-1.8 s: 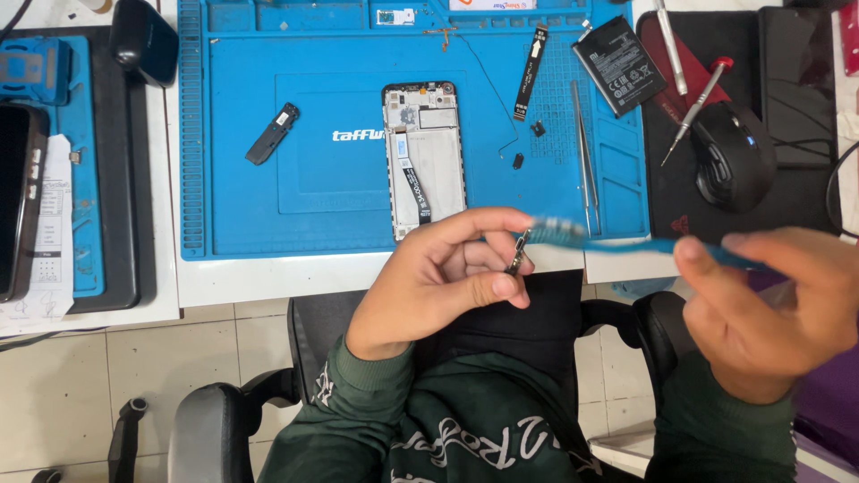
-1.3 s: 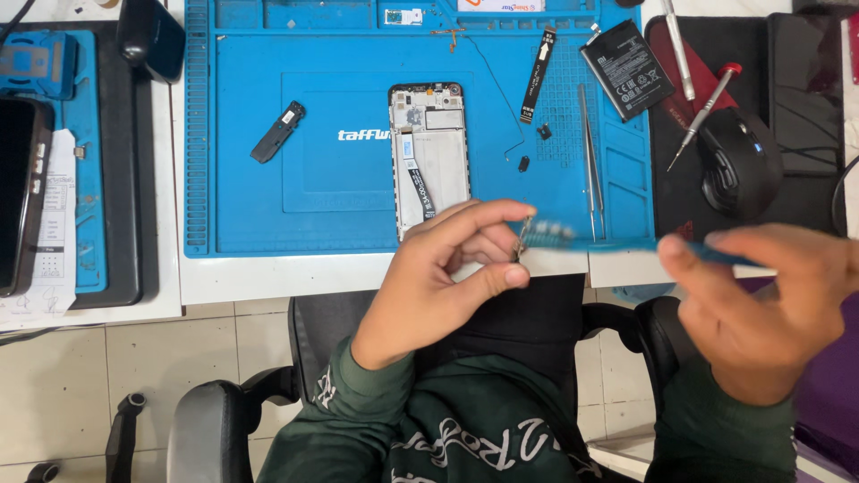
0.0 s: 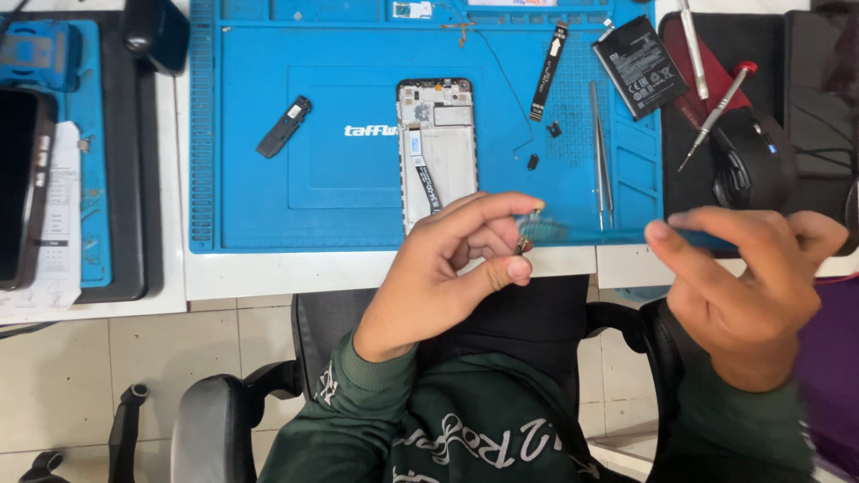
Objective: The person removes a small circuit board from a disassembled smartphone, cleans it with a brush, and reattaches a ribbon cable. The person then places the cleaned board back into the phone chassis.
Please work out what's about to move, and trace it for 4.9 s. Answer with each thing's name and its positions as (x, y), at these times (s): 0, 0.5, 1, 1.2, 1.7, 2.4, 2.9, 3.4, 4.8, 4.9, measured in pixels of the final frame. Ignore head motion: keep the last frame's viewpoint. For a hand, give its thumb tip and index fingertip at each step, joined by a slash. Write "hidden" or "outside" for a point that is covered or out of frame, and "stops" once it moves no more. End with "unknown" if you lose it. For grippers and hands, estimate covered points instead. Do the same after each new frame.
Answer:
blue toothbrush: (639, 235) (578, 228) (542, 108) (542, 113) (560, 102) (586, 98) (552, 117) (568, 84) (548, 78) (570, 57)
small circuit board: (528, 232) (460, 229) (413, 93) (421, 82) (435, 78) (439, 82) (442, 80) (437, 84) (483, 125) (509, 129)
left hand: (528, 267)/(539, 205) (453, 266)/(470, 207) (408, 148)/(432, 55) (422, 132)/(441, 46) (422, 120)/(449, 49) (424, 125)/(452, 56) (421, 118)/(452, 55) (437, 134)/(451, 53) (480, 155)/(486, 85) (521, 156)/(514, 95)
right hand: (690, 239)/(654, 230) (640, 244)/(590, 230) (591, 122)/(550, 108) (588, 123)/(555, 101) (597, 121)/(566, 97) (607, 112)/(571, 90) (598, 133)/(562, 109) (596, 114)/(568, 81) (531, 147)/(529, 100) (531, 110)/(533, 98)

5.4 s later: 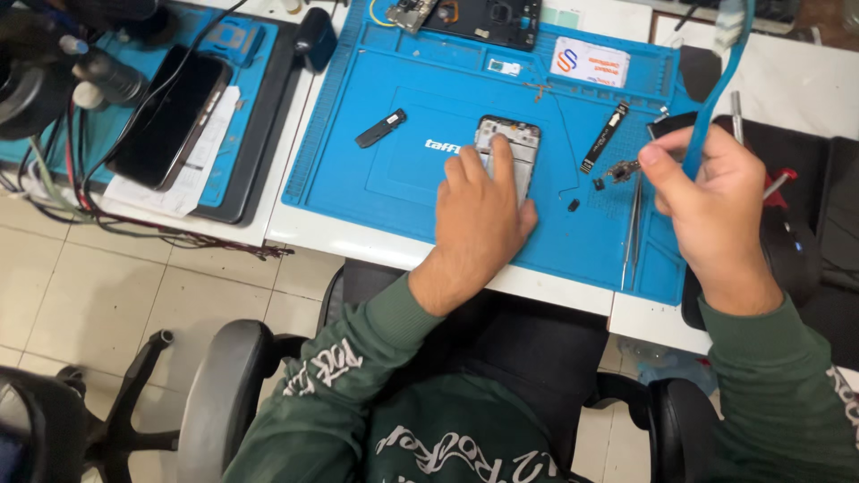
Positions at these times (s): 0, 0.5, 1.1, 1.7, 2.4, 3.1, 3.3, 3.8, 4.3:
blue toothbrush: (705, 118) (675, 133) (581, 98) (639, 188) (643, 197) (621, 203) (610, 205) (614, 211) (616, 195)
small circuit board: (621, 170) (608, 182) (516, 158) (531, 195) (527, 192) (518, 184) (520, 185) (520, 192) (530, 203)
phone chassis: (501, 181) (347, 106) (355, 114) stops
left hand: (529, 207)/(493, 131) (372, 127)/(309, 44) (531, 179)/(528, 124) (523, 213)/(531, 178) (516, 203)/(532, 176) (513, 199)/(520, 169) (518, 200)/(524, 169) (528, 218)/(519, 166) (538, 224)/(530, 177)
right hand: (648, 157)/(655, 156) (625, 166)/(632, 162) (582, 148)/(566, 131) (680, 179)/(645, 159) (687, 192)/(659, 174) (655, 206)/(636, 201) (655, 202)/(629, 195) (662, 208)/(634, 204) (657, 189)/(623, 190)

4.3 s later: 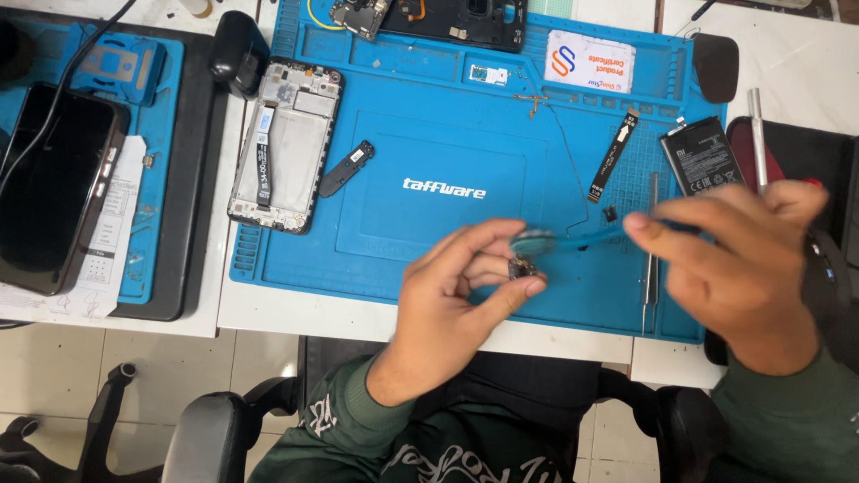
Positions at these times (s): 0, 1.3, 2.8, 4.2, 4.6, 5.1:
blue toothbrush: (621, 229) (592, 242) (644, 205) (599, 247) (612, 251) (611, 249)
small circuit board: (521, 256) (522, 258) (509, 258) (534, 278) (531, 278) (538, 282)
left hand: (532, 284)/(518, 223) (529, 287)/(518, 233) (524, 293)/(507, 224) (535, 322)/(546, 236) (533, 318)/(534, 241) (534, 317)/(533, 250)
right hand: (670, 223)/(630, 227) (632, 236)/(602, 231) (700, 213)/(662, 203) (650, 243)/(630, 237) (662, 242)/(627, 241) (677, 227)/(634, 231)

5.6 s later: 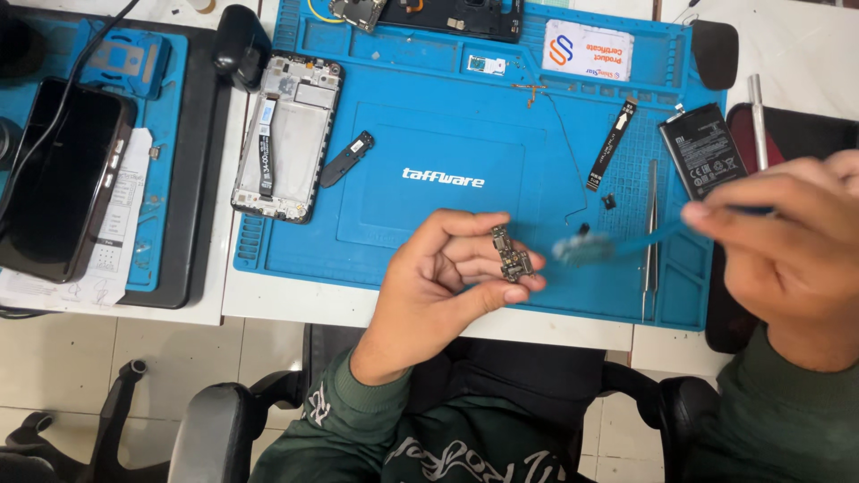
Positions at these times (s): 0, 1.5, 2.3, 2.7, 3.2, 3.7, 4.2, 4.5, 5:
blue toothbrush: (671, 228) (624, 256) (616, 255) (640, 229) (634, 241) (639, 237) (657, 231) (669, 238) (689, 221)
small circuit board: (510, 255) (525, 263) (520, 260) (533, 263) (535, 264) (528, 262) (521, 257) (526, 263) (527, 265)
left hand: (513, 293)/(504, 225) (522, 294)/(519, 232) (526, 293)/(516, 228) (538, 305)/(538, 229) (532, 295)/(537, 225) (527, 297)/(534, 226) (529, 293)/(527, 224) (530, 295)/(527, 227) (519, 296)/(530, 229)
right hand: (735, 203)/(681, 205) (695, 228)/(644, 238) (689, 237)/(644, 236) (690, 216)/(657, 223) (677, 232)/(647, 230) (708, 225)/(658, 227) (716, 224)/(674, 225) (719, 213)/(669, 216) (720, 215)/(677, 213)

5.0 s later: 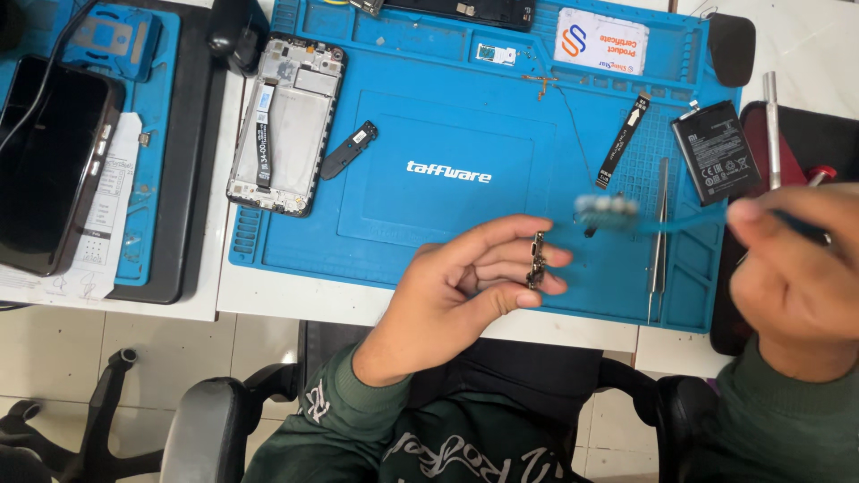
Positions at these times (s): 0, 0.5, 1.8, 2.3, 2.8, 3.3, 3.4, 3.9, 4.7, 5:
blue toothbrush: (709, 217) (657, 230) (640, 229) (654, 217) (665, 216) (659, 222) (640, 223) (635, 218) (673, 203) (680, 220)
small circuit board: (537, 260) (530, 248) (527, 250) stops
left hand: (527, 292)/(542, 222) (527, 283)/(537, 211) (529, 288)/(521, 213) stops
right hand: (741, 212)/(697, 209) (710, 228)/(669, 224) (712, 229)/(669, 228) (710, 214)/(666, 215) (718, 212)/(668, 215) (708, 208)/(662, 210) (703, 215)/(665, 219) (707, 205)/(663, 214) (716, 209)/(675, 208) (718, 212)/(671, 209)

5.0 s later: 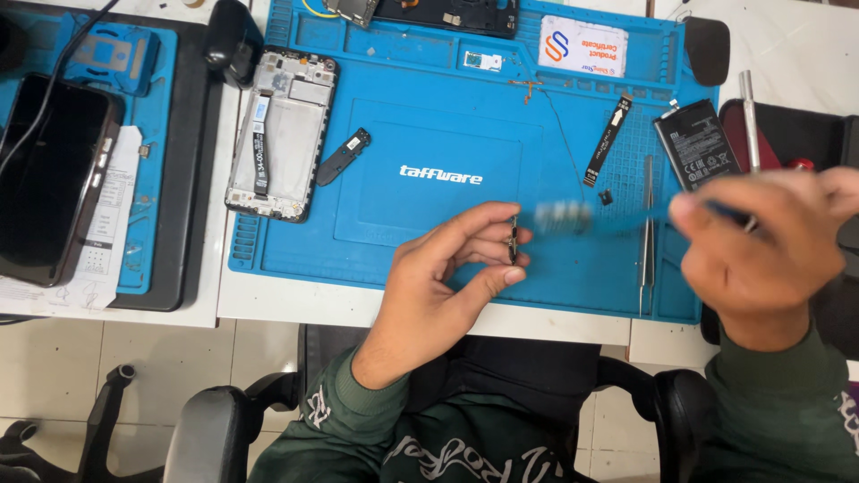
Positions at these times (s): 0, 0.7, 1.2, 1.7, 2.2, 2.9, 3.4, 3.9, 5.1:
blue toothbrush: (660, 213) (653, 197) (642, 200) (635, 211) (628, 218) (625, 232) (670, 210) (618, 223) (598, 219)
small circuit board: (514, 240) (513, 238) (513, 239) (512, 241) (517, 245) (517, 244) (517, 250) stops
left hand: (517, 274)/(514, 207) (523, 274)/(515, 210) (525, 277)/(512, 209) (526, 276)/(513, 211) (527, 279)/(517, 214) (522, 279)/(516, 213) (525, 281)/(518, 214) (533, 290)/(525, 222) (523, 294)/(520, 216)
right hand: (696, 205)/(652, 203) (699, 206)/(656, 203) (694, 201)/(647, 201) (684, 206)/(646, 206) (691, 208)/(649, 210) (687, 218)/(653, 218) (716, 199)/(677, 197) (652, 204)/(618, 211) (627, 210)/(607, 211)

